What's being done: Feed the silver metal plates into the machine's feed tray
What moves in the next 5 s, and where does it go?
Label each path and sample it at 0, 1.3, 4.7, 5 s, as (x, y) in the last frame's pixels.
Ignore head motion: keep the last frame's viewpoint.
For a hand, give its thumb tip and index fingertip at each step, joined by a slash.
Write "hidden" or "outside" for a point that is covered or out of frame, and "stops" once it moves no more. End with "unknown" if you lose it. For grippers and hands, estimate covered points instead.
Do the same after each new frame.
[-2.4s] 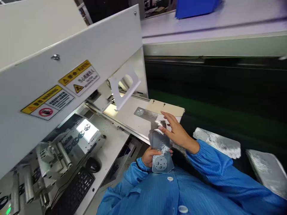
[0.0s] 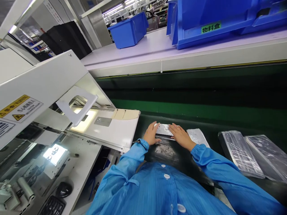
silver metal plate: hidden (146, 120) (106, 123) (106, 123)
bunch of silver metal plates: hidden hidden (199, 143) (199, 150)
left hand: (161, 142)/(159, 125) (122, 177)/(123, 173) unknown
right hand: (173, 136)/(167, 129) (153, 124)/(152, 122) (194, 150)/(213, 148) (201, 152)/(207, 155)

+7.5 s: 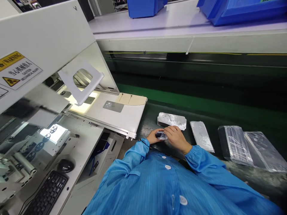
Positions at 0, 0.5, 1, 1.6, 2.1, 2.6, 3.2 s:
bunch of silver metal plates: (162, 136) (161, 134) (163, 136) (164, 132) (165, 132) (165, 130) (166, 131)
bunch of clear plastic sleeves: hidden hidden hidden (167, 131) (167, 131) (171, 126) (174, 133)
left hand: (165, 142)/(165, 131) (165, 142)/(164, 131) (167, 142)/(165, 133) (166, 138)/(165, 134) (164, 139)/(164, 131) (167, 137)/(166, 131) (170, 138)/(167, 131)
right hand: (168, 135)/(162, 134) (167, 133)/(162, 133) (168, 130)/(164, 131) (167, 131)/(165, 132) (167, 131)/(165, 133) (172, 125)/(170, 122) (174, 127)/(171, 126)

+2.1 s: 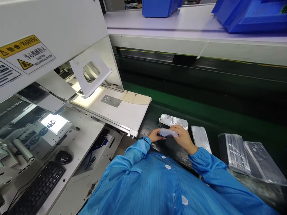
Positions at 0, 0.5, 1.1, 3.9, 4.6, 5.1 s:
bunch of silver metal plates: (167, 133) (168, 131) (169, 132) (212, 176) (151, 142) (107, 149)
bunch of clear plastic sleeves: (170, 133) (176, 127) (177, 135) (228, 199) hidden hidden
silver metal plate: hidden hidden hidden hidden (164, 148) (118, 107)
left hand: (165, 140)/(165, 132) (168, 138)/(167, 132) (171, 140)/(168, 132) (201, 168)/(202, 173) (152, 137)/(154, 134) (105, 142)/(113, 141)
right hand: (171, 132)/(169, 134) (176, 127)/(175, 123) (178, 129)/(175, 128) (244, 206)/(241, 203) (175, 141)/(166, 141) (123, 113)/(120, 109)

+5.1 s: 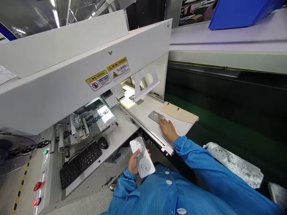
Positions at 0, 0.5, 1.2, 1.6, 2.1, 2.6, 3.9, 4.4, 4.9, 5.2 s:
bunch of silver metal plates: (143, 157) (144, 152) (150, 150) (170, 155) (209, 176) (254, 178) (236, 167) stops
silver metal plate: hidden hidden hidden hidden hidden (203, 168) (218, 170) (209, 158) (224, 188) (198, 167)
clear plastic sleeve: hidden hidden hidden hidden hidden (200, 174) (225, 180) (242, 184) (214, 167) (182, 170)
left hand: (140, 148)/(147, 151) (141, 143)/(148, 146) (145, 142)/(152, 144) (162, 143)/(168, 147) (209, 163)/(210, 163) (204, 156)/(201, 155) (221, 173)/(214, 161) (187, 138)/(194, 140) (199, 155)/(204, 159) (178, 147)/(183, 148)
right hand: (162, 125)/(159, 121) (154, 125)/(156, 118) (155, 125)/(155, 125) (173, 136)/(173, 139) (229, 168)/(223, 165) outside (239, 194)/(234, 195) (278, 203)/(273, 206) (220, 183)/(217, 182) (225, 179)/(215, 179)

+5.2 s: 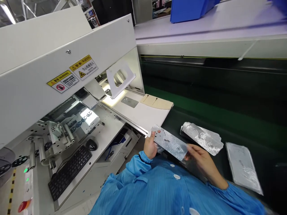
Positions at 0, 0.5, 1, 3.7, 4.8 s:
stack of silver metal plates: (202, 139) (202, 139) (202, 139) (202, 139) (208, 136)
bunch of silver metal plates: (203, 137) (203, 137) (203, 137) (203, 137) (209, 134)
silver metal plate: (169, 143) (158, 121) (154, 114) (134, 106) (134, 106)
clear plastic sleeve: (158, 148) (138, 154) (138, 153) hidden hidden
left hand: (154, 130)/(159, 130) (132, 145)/(135, 144) (135, 146)/(137, 146) (203, 178)/(202, 170) (191, 140)/(204, 127)
right hand: (188, 146)/(184, 148) (162, 121)/(164, 117) (146, 126)/(149, 118) outside (219, 144)/(221, 134)

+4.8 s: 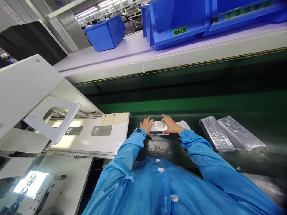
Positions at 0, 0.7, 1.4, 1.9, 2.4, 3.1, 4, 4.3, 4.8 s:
stack of silver metal plates: (158, 127) (146, 129) stops
bunch of silver metal plates: (158, 125) (146, 126) stops
bunch of plastic-sleeved silver plates: (184, 125) (186, 133) (187, 136) (167, 142) (165, 141) (165, 142) (166, 144) (164, 143) (156, 147)
left hand: (151, 136)/(154, 121) (158, 154)/(158, 141) (168, 149)/(168, 143) (166, 141)/(162, 136) (155, 139)/(154, 136) (157, 142)/(153, 136) (154, 141)/(157, 142) (156, 142)/(154, 141) (152, 144)/(155, 139)
right hand: (166, 129)/(164, 121) (182, 141)/(193, 132) (190, 140)/(191, 140) (174, 147)/(177, 147) (176, 142)/(176, 145) (181, 140)/(179, 140) (174, 142)/(172, 138) (173, 141)/(172, 137) (179, 138)/(176, 135)

